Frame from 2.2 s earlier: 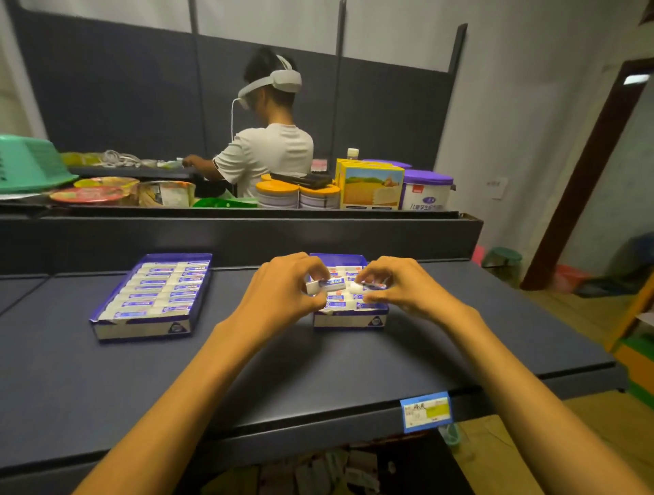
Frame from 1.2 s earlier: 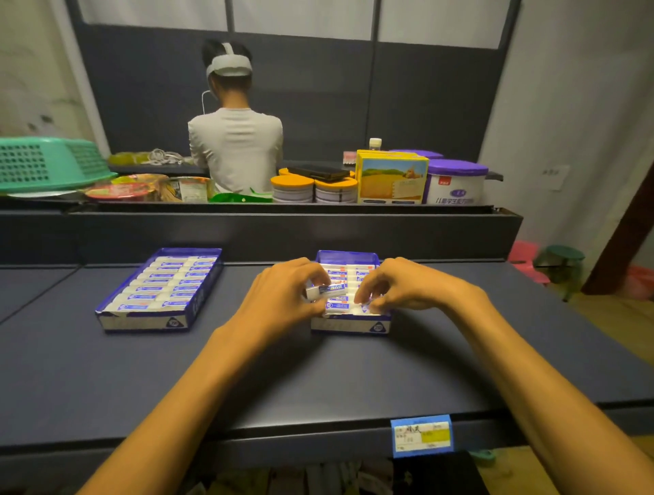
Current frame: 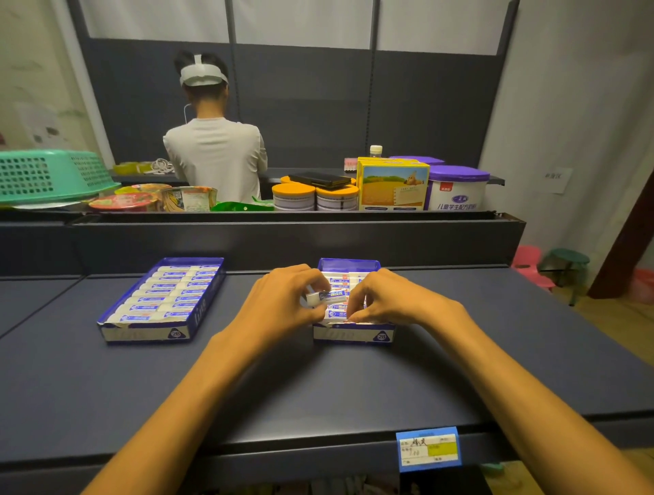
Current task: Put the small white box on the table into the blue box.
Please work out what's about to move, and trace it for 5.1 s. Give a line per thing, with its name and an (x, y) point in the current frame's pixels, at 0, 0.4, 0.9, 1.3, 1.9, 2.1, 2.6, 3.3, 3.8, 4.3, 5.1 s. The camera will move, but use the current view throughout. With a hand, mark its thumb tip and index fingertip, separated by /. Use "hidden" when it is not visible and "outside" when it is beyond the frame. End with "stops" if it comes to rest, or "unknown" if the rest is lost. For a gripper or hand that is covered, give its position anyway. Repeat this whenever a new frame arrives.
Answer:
small white box with blue label: (325, 298) (339, 300) hidden hidden hidden hidden (343, 322) hidden hidden hidden (335, 322)
left hand: (328, 307)/(329, 290) (342, 308)/(343, 292) (364, 319)/(370, 307) (368, 315)/(376, 308) (367, 315)/(377, 307) (364, 317)/(377, 309) (359, 316)/(373, 306) (366, 318)/(377, 303) (369, 315)/(375, 311) (382, 315)/(389, 308) (361, 317)/(373, 315)
right hand: (348, 316)/(346, 312) (368, 298)/(368, 290) (382, 303)/(385, 288) (380, 303)/(381, 294) stops

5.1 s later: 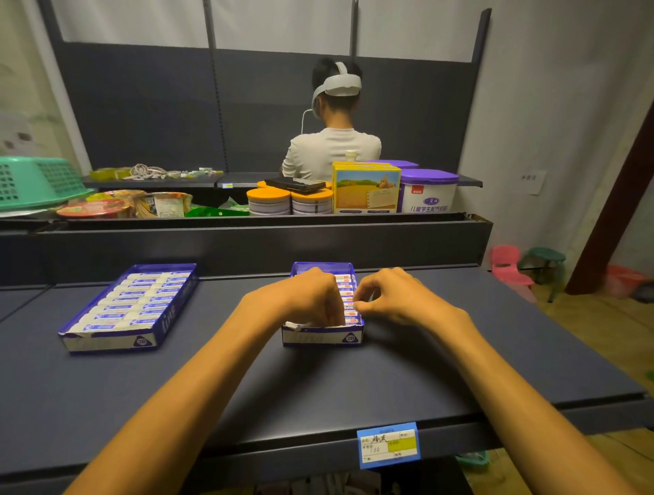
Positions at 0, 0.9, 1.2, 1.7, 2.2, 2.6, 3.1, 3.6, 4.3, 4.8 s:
left hand: (329, 319)/(343, 317) (319, 297)/(325, 284) (255, 296)/(246, 267) (6, 370)/(1, 324) outside outside outside outside outside outside
right hand: (349, 307)/(353, 298) (348, 303)/(349, 287) (315, 302)/(315, 266) (103, 349)/(110, 299) outside outside outside outside outside outside

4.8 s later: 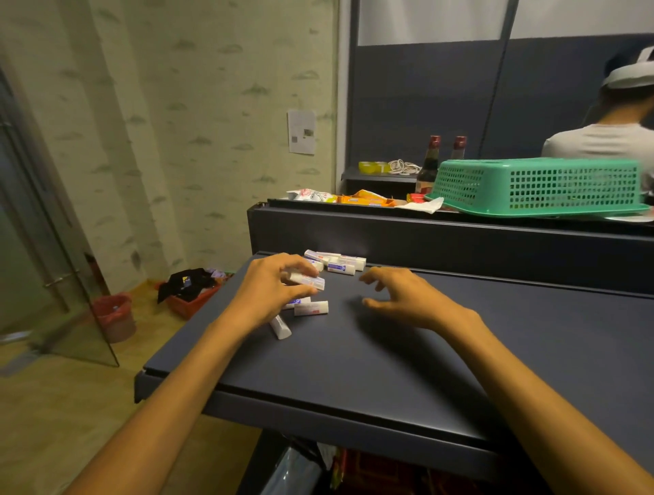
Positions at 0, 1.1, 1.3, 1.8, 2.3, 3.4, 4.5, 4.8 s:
small white box with blue label: (307, 281) (295, 276) (304, 276) (322, 277) (337, 278) outside outside outside
small white box with blue label: (312, 308) (323, 294) (339, 284) (374, 272) (389, 277) outside hidden outside
left hand: (317, 292)/(317, 275) (292, 285)/(292, 270) (300, 282)/(309, 267) (316, 288)/(324, 274) (335, 289)/(339, 270) outside outside outside
right hand: (361, 300)/(356, 276) (328, 301)/(334, 289) (345, 291)/(345, 276) (381, 275)/(376, 267) (385, 290)/(386, 263) outside outside outside

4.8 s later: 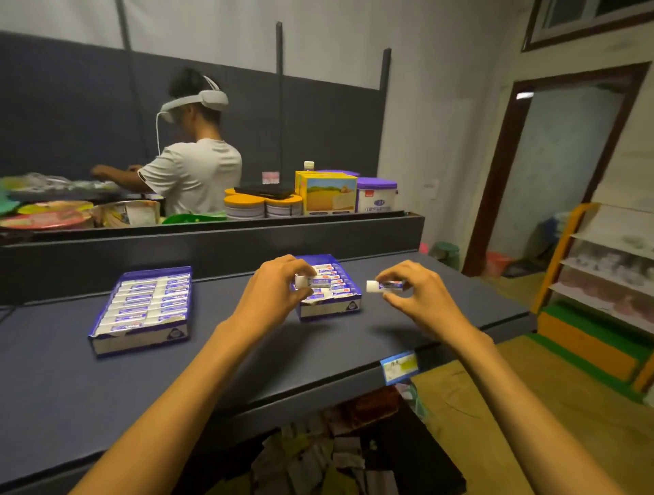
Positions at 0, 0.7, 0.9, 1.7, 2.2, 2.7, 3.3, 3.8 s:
small white box with blue label: (312, 283) (294, 255) (301, 257) (302, 265) stops
small white box with blue label: (385, 287) (333, 250) (331, 248) (330, 248) (324, 258) (320, 262) (322, 262) (327, 260)
left hand: (312, 293)/(312, 276) (294, 264)/(292, 251) (301, 263)/(299, 252) (301, 264)/(300, 257) (302, 264)/(301, 255) (301, 265)/(301, 257) (302, 265)/(302, 258) (288, 260)/(276, 239)
right hand: (385, 296)/(378, 281) (329, 258)/(327, 248) (327, 255)/(325, 246) (326, 254)/(322, 244) (319, 263)/(315, 254) (318, 266)/(314, 259) (317, 266)/(313, 259) (325, 249)/(320, 232)

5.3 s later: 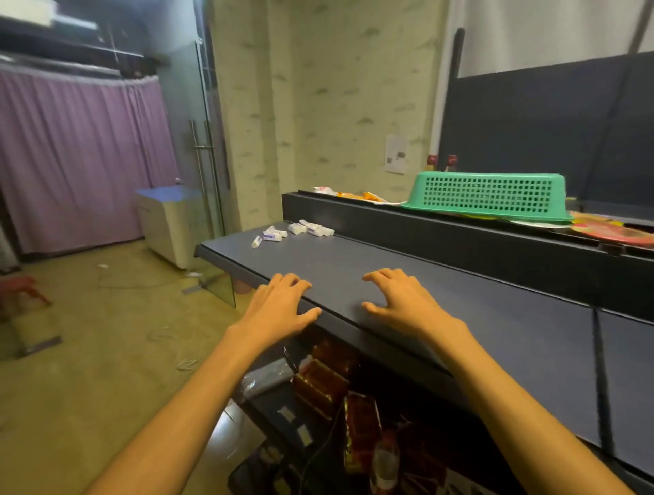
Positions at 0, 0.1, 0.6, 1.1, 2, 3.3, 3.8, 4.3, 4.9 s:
small white box with blue label: (272, 238) (272, 238) (272, 238) (272, 238) (260, 227) (243, 226) (252, 225) (292, 236) (449, 309)
small white box with blue label: (256, 242) (256, 242) (256, 242) (256, 242) (256, 242) (258, 233) (271, 227) (310, 243) (513, 364)
left hand: (322, 305)/(312, 279) (313, 282)/(305, 259) (283, 248)/(282, 233) (269, 235)/(277, 224) (259, 233)/(257, 223) (240, 228)/(245, 223) (250, 228)/(255, 222) (288, 240)/(296, 237) (444, 319)/(455, 309)
right hand: (362, 301)/(363, 273) (351, 283)/(353, 258) (316, 246)/(319, 227) (292, 234)/(301, 223) (287, 239)/(295, 227) (254, 235)/(262, 232) (269, 231)/(276, 225) (311, 244)/(311, 240) (491, 368)/(512, 347)

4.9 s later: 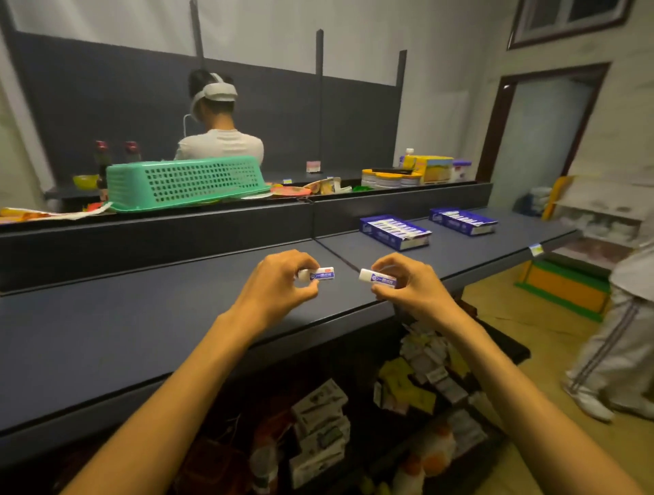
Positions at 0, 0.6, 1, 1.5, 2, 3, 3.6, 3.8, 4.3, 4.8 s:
small white box with blue label: (317, 274) (443, 243) (475, 220) (486, 212) (462, 204) (450, 211) (452, 211) (451, 211) (452, 211) (456, 208)
small white box with blue label: (377, 278) (492, 249) (519, 227) (522, 211) (482, 202) (466, 203) (461, 210) (462, 209) (461, 210) (466, 206)
left hand: (316, 284)/(317, 271) (443, 248)/(442, 241) (476, 225)/(473, 218) (487, 216)/(481, 209) (461, 208)/(456, 204) (450, 214)/(444, 210) (450, 213)/(444, 210) (449, 213)/(443, 210) (450, 213)/(444, 210) (446, 206)/(435, 193)
right hand: (370, 288)/(371, 269) (488, 257)/(484, 244) (515, 233)/(511, 223) (517, 218)/(511, 210) (476, 209)/(472, 202) (460, 209)/(454, 204) (457, 215)/(449, 210) (458, 215)/(449, 210) (457, 215)/(450, 211) (465, 201)/(458, 194)

